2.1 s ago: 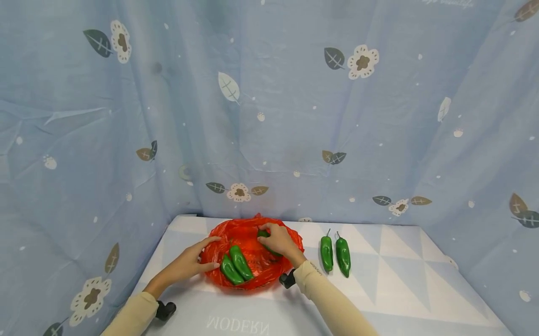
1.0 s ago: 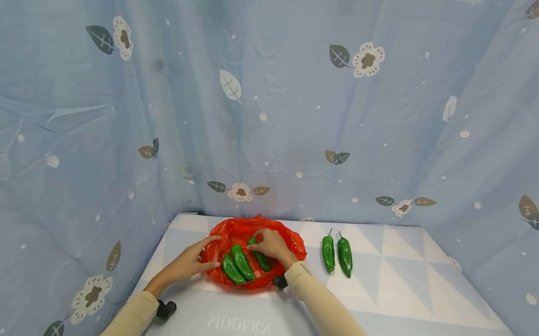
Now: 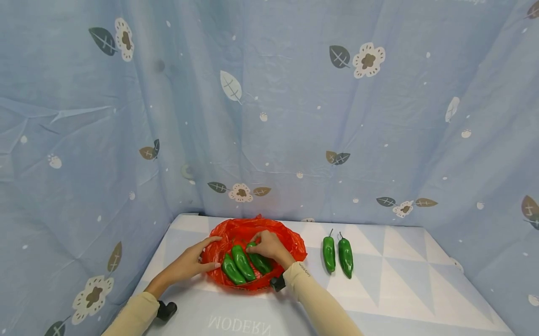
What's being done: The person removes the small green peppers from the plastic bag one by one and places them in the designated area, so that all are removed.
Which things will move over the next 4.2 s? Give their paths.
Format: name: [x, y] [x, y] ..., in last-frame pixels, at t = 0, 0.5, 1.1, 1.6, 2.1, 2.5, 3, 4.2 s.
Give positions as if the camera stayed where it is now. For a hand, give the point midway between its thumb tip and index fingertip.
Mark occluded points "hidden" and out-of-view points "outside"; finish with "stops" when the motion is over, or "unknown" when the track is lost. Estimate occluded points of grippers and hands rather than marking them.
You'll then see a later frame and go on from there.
small green pepper: [259, 259] [262, 254] [265, 250] [273, 242] [292, 239] [303, 239] [317, 242] [350, 252]
right hand: [246, 249] [249, 242] [254, 234] [265, 224] [284, 221] [297, 220] [311, 223] [346, 231]

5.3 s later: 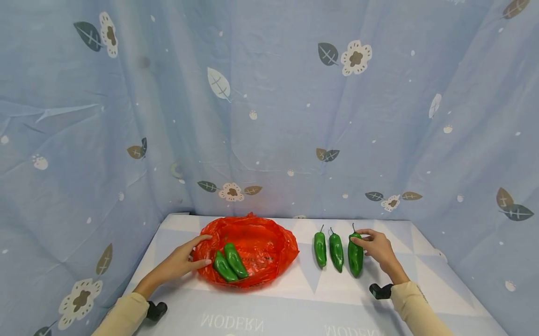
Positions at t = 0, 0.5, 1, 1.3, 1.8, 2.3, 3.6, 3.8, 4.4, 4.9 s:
right hand: [352, 237] [349, 237] [348, 238] [349, 239] [352, 236] [346, 227] [305, 228] [300, 229] [285, 232] [274, 235]

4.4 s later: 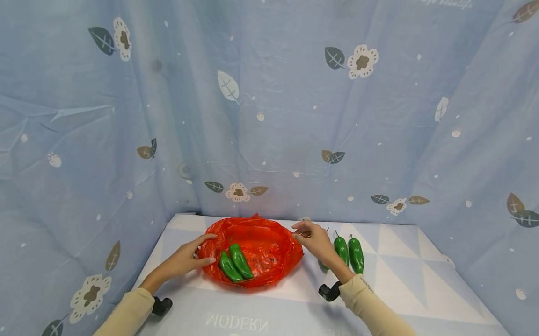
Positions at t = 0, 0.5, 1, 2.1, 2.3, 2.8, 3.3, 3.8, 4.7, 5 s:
right hand: [290, 233] [278, 235] [263, 241] [243, 243] [242, 244] [236, 244] [232, 249] [231, 253] [236, 249] [236, 246]

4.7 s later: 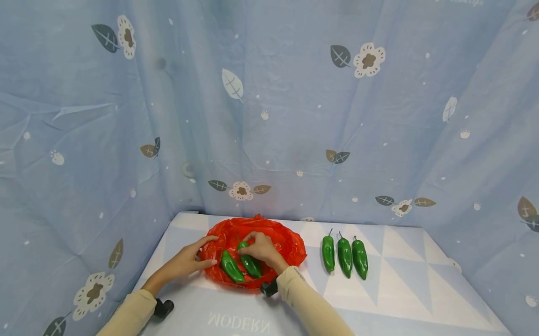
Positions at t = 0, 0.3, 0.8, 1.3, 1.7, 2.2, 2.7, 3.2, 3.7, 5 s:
small green pepper: [249, 260] [250, 258] [250, 257] [250, 254] [255, 249] [262, 244] [267, 246] [278, 247] [289, 247] [324, 254]
right hand: [238, 249] [238, 245] [240, 242] [240, 237] [246, 231] [254, 225] [260, 226] [271, 228] [283, 227] [320, 234]

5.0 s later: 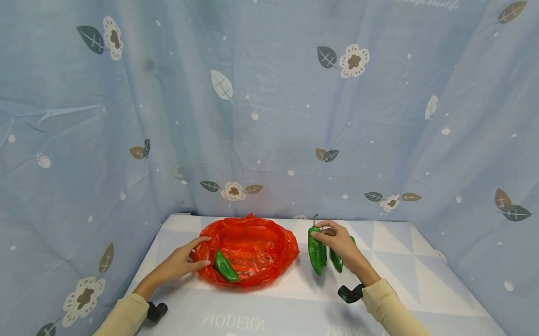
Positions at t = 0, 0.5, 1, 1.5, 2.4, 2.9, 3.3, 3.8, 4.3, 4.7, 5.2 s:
small green pepper: [316, 250] [327, 251] [338, 252] [350, 254] [367, 256] stops
right hand: [311, 231] [323, 231] [334, 232] [347, 235] [364, 237] [364, 236] [363, 237] [363, 238] [368, 238] [365, 229] [338, 224]

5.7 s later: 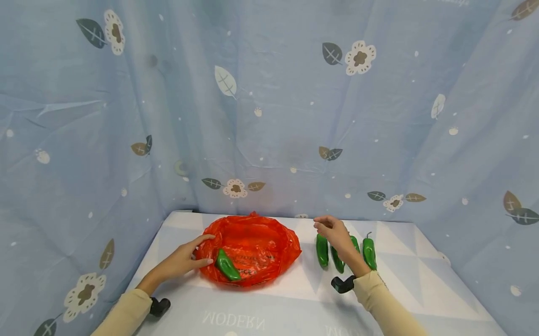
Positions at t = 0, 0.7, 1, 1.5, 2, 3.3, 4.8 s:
right hand: [313, 223] [287, 226] [277, 228] [261, 235] [247, 242] [221, 251] [218, 257]

